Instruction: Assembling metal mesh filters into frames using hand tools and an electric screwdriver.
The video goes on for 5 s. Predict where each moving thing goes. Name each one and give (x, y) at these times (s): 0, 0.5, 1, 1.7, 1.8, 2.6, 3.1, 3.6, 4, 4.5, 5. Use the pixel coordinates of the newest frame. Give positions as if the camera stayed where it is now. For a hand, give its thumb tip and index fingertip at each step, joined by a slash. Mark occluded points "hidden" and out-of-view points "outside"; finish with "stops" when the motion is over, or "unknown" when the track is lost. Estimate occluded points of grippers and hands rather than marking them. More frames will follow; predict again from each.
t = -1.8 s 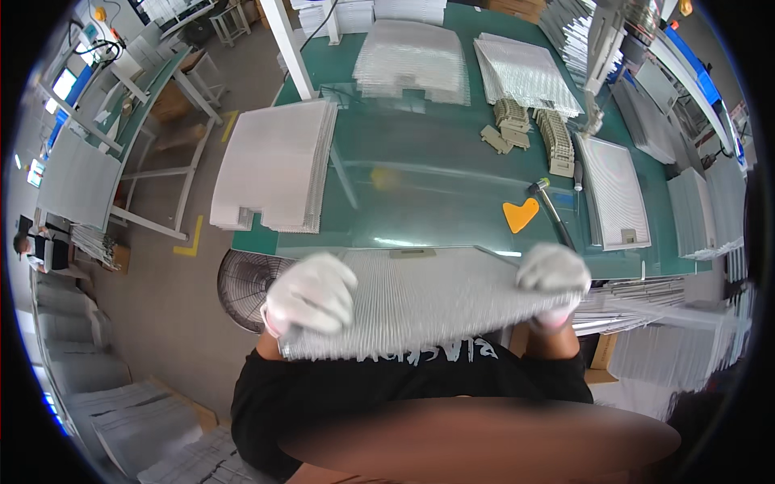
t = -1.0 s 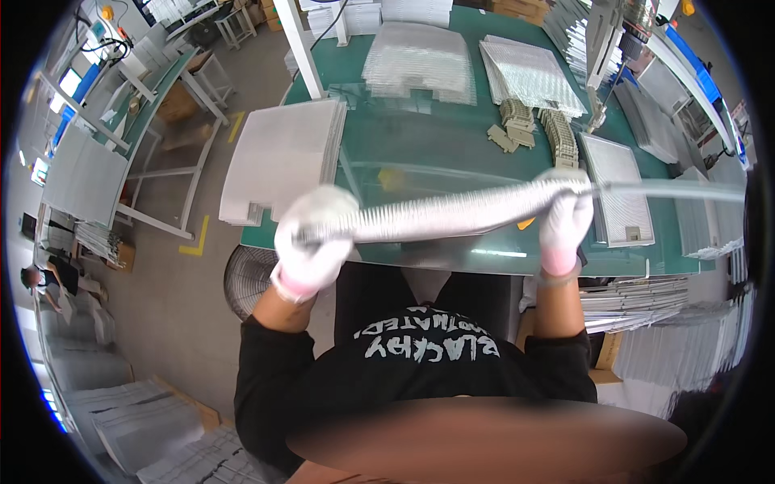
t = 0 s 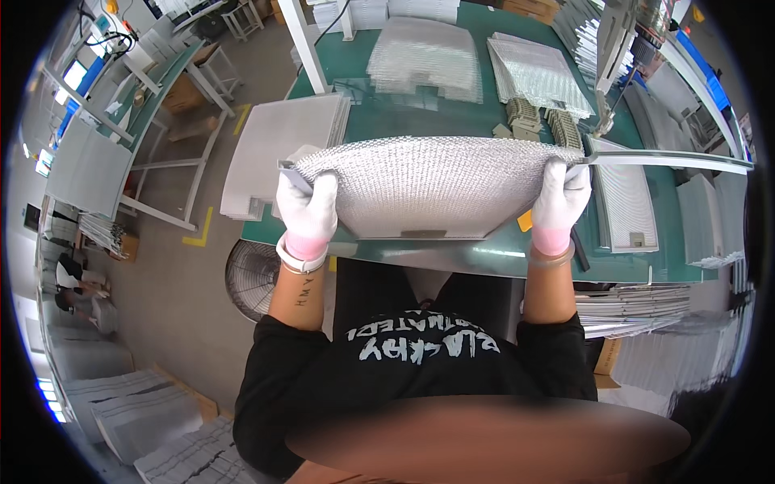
metal mesh filter with aluminum frame: (434, 190) (422, 189) (423, 190) (420, 195) (422, 194) (422, 210) (421, 205) (414, 198) (413, 197) (427, 200) (403, 173)
left hand: (326, 170)/(320, 153) (323, 169)/(313, 144) (326, 159)/(319, 137) (329, 157)/(331, 142) (324, 155)/(331, 138) (351, 160)/(349, 150) (356, 147)/(303, 119) (335, 132)/(306, 108) (331, 135)/(303, 110) (345, 147)/(324, 127) (293, 120)/(273, 95)
right hand: (545, 151)/(551, 155) (542, 155)/(547, 103) (556, 158)/(519, 107) (566, 183)/(515, 146) (563, 186)/(521, 151) (504, 179)/(487, 163) (473, 171)/(413, 136) (467, 157)/(406, 124) (462, 158)/(403, 127) (390, 155)/(392, 129) (587, 169)/(594, 146)

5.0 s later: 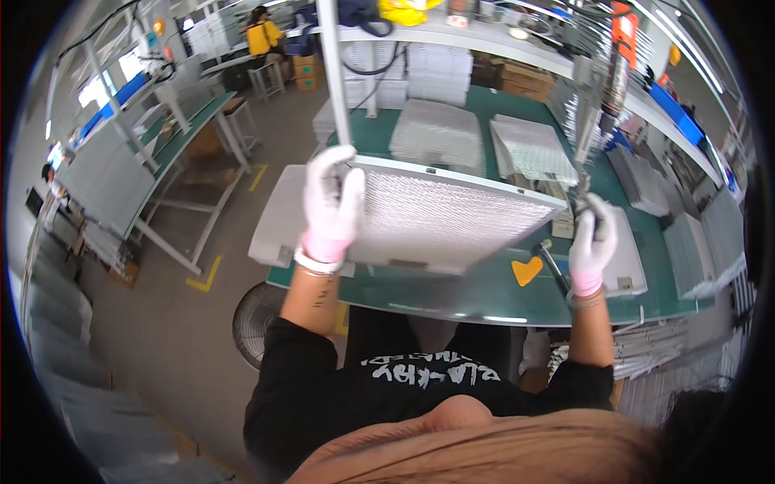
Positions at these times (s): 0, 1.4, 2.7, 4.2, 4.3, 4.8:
metal mesh filter with aluminum frame: (438, 220) (437, 211) (442, 214) hidden hidden (434, 203)
hammer with black handle: (556, 271) (665, 236) (565, 267) stops
orange electric screwdriver with gray screw feeder: (609, 87) (609, 87) (618, 94) (543, 136) (543, 141) (588, 115)
left hand: (358, 173)/(349, 150) (527, 232)/(518, 204) (526, 229)/(525, 220) (527, 236)/(524, 227) (528, 234)/(521, 228) (513, 247)/(507, 240)
right hand: (572, 219)/(576, 199) (631, 256)/(650, 221) (617, 52)/(628, 30) (553, 122)/(501, 92) (556, 128)/(500, 96) (602, 73)/(587, 62)

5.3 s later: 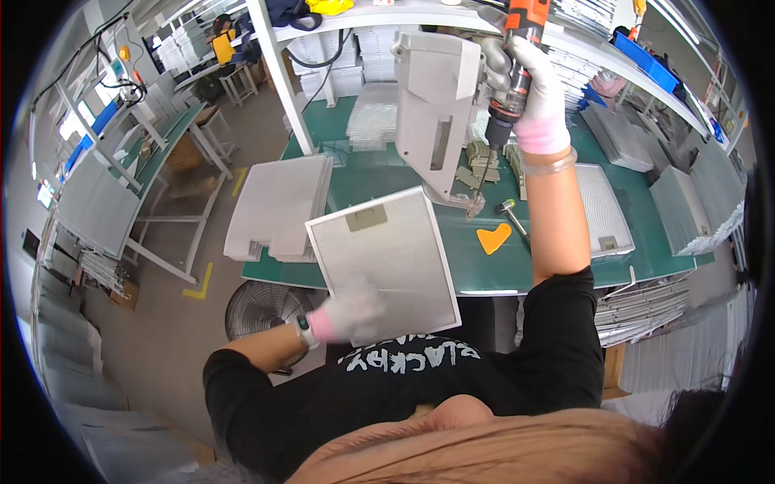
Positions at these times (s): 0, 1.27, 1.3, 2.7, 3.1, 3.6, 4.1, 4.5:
metal mesh filter with aluminum frame: (385, 266) (440, 312) (440, 312) (401, 240) (407, 233) (407, 231) (402, 226) (403, 210)
hammer with black handle: (519, 227) (519, 227) (519, 227) (519, 227) (519, 227) (515, 229) (497, 244) (448, 297)
orange electric screwdriver with gray screw feeder: (494, 91) (457, 173) (456, 174) (588, 66) (571, 79) (549, 74) (523, 71) (523, 71)
left hand: (367, 312)/(374, 297) (431, 297)/(426, 282) (431, 298)/(426, 283) (397, 173)/(383, 174) (386, 171)/(374, 172) (374, 171)/(365, 160) (386, 293)/(390, 260) (400, 274)/(399, 244)
right hand: (518, 43)/(505, 50) (486, 140)/(475, 103) (484, 142)/(473, 105) (585, 44)/(614, 20) (587, 98)/(598, 60) (518, 228)/(514, 203) (508, 274)/(507, 247) (473, 323)/(462, 297)

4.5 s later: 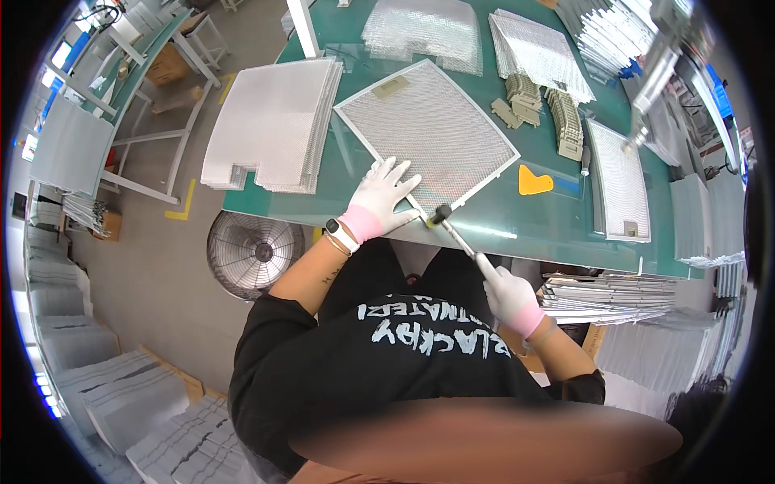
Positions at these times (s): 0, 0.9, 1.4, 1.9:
metal mesh filter with aluminum frame: (427, 137) (426, 167) (430, 218) (501, 182)
hammer with black handle: (470, 252) (548, 211) (555, 188) hidden
left hand: (414, 213)/(417, 176) (410, 256)/(407, 237) (375, 281)/(374, 276) (305, 184)/(285, 159)
right hand: (490, 285)/(484, 255) (548, 244)/(551, 215) (473, 159)/(477, 119) (581, 170)/(581, 171)

